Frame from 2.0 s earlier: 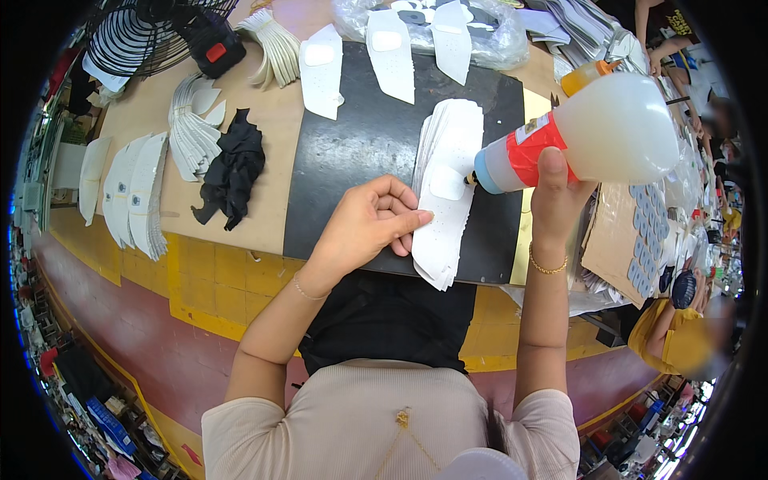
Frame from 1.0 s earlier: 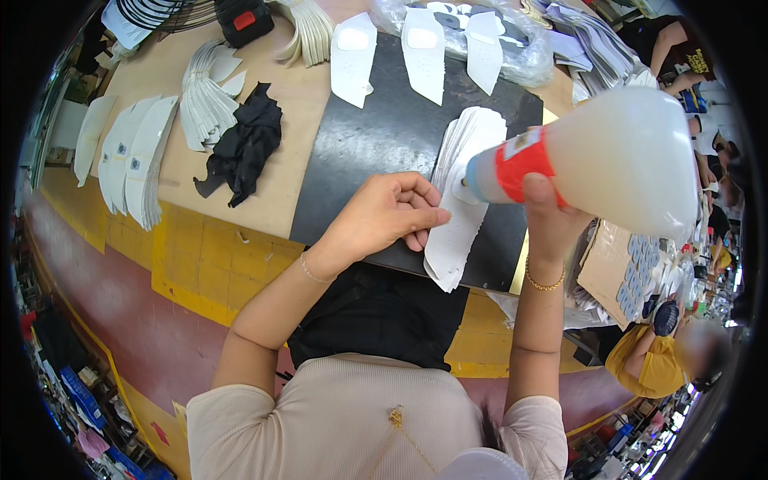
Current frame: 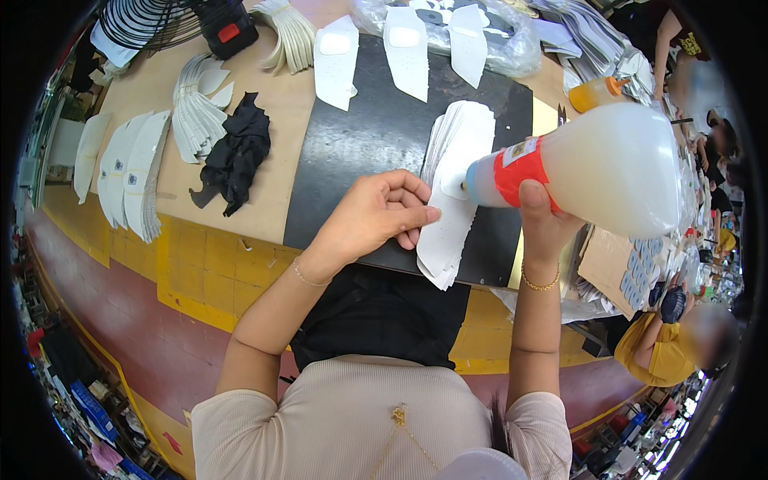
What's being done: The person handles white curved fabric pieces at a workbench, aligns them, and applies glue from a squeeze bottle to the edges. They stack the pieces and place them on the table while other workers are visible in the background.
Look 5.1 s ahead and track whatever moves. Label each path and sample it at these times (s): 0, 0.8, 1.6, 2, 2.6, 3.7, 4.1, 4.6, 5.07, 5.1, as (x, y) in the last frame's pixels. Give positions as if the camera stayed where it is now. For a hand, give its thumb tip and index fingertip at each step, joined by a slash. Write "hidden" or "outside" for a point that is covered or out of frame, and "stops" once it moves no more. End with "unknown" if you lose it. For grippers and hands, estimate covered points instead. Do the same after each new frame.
glue squeeze bottle with red label: (576, 170) (645, 242) (549, 89) (578, 122) (564, 129) (585, 170) (577, 130) (574, 112) (549, 104) (552, 98)
white curved fabric piece: (457, 196) (557, 62) (526, 69) (509, 74) stops
left hand: (437, 213)/(427, 203) (555, 30)/(541, 23) (434, 242)/(447, 213) stops
right hand: (504, 179)/(529, 149) (661, 260)/(646, 211) (482, 115)/(499, 89) (508, 140)/(530, 111) (474, 159)/(493, 133) (525, 174)/(548, 147) (531, 130)/(544, 115) (519, 121)/(531, 105) (469, 129)/(494, 99) (470, 127)/(495, 97)

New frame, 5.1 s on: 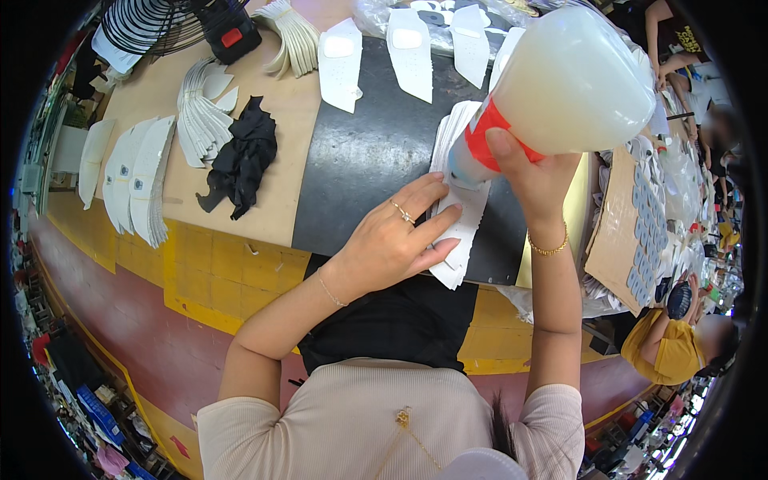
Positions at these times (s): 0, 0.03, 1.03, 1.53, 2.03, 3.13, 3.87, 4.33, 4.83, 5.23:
glue squeeze bottle with red label: (552, 102) (555, 95) (645, 216) (635, 208) (601, 162) (558, 87) (551, 99) (562, 94) (603, 143) (623, 187)
white curved fabric piece: (466, 194) (466, 194) (477, 171) (323, 44) (289, 48) stops
left hand: (445, 240)/(454, 213) (446, 240)/(454, 213) (457, 214)/(441, 218) (310, 32)/outside (332, 117)/(316, 81) (446, 269)/(463, 233) (447, 266)/(467, 232) (446, 267)/(466, 233) (446, 237)/(446, 190) (446, 218)/(439, 176)
right hand: (474, 128)/(498, 98) (475, 126)/(499, 96) (668, 237)/(644, 183) (654, 225)/(628, 179) (590, 163)/(597, 135) (502, 103)/(513, 85) (472, 130)/(496, 99) (494, 120)/(513, 94) (596, 149)/(585, 124) (630, 207)/(598, 166)

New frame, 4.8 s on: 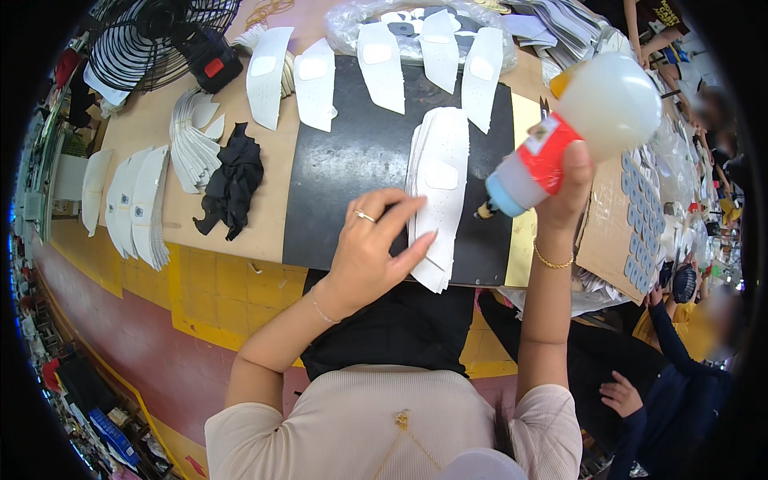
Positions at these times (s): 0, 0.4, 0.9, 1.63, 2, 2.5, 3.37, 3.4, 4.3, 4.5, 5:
glue squeeze bottle with red label: (576, 132) (604, 174) (598, 168) (486, 85) (611, 138) (602, 152) (495, 78) (502, 77) (498, 81) (515, 94) (539, 112)
white curved fabric piece: (442, 188) (442, 190) (441, 190) (440, 209) (396, 239) (215, 177) (217, 188) stops
left hand: (428, 243)/(422, 198) (427, 224)/(416, 185) (423, 220)/(413, 203) (428, 220)/(408, 196) (376, 252)/(381, 192) (204, 181)/(180, 149) (436, 277)/(442, 242) (437, 278)/(441, 243) (438, 274)/(441, 238) stops
right hand: (568, 139)/(557, 115) (611, 194)/(577, 156) (594, 178)/(579, 144) (450, 118)/(452, 97) (644, 154)/(595, 115) (631, 165)/(582, 124) (442, 111)/(454, 89) (446, 115)/(459, 92) (429, 129)/(448, 95) (444, 140)/(463, 105) (479, 135)/(497, 112)

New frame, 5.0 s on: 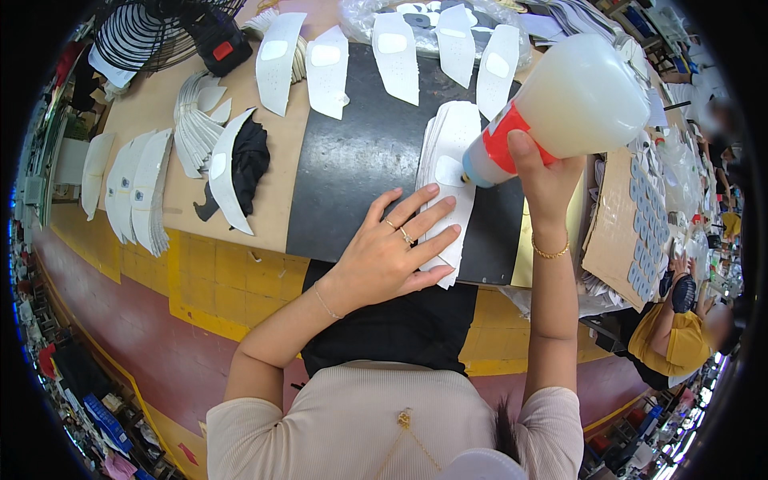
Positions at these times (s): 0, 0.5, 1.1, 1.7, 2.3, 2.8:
glue squeeze bottle with red label: (558, 112) (547, 117) (526, 78) (633, 186) (628, 199) (613, 178)
white curved fabric piece: (450, 187) (450, 187) (450, 187) (452, 186) (325, 201) (265, 173)
left hand: (443, 269)/(455, 233) (443, 268)/(455, 231) (446, 267)/(450, 233) (439, 217)/(417, 197) (312, 201)/(285, 164) (273, 213)/(242, 182)
right hand: (497, 131)/(515, 109) (470, 147)/(496, 111) (460, 116)/(479, 90) (644, 202)/(621, 160) (639, 218)/(610, 177) (624, 190)/(600, 154)

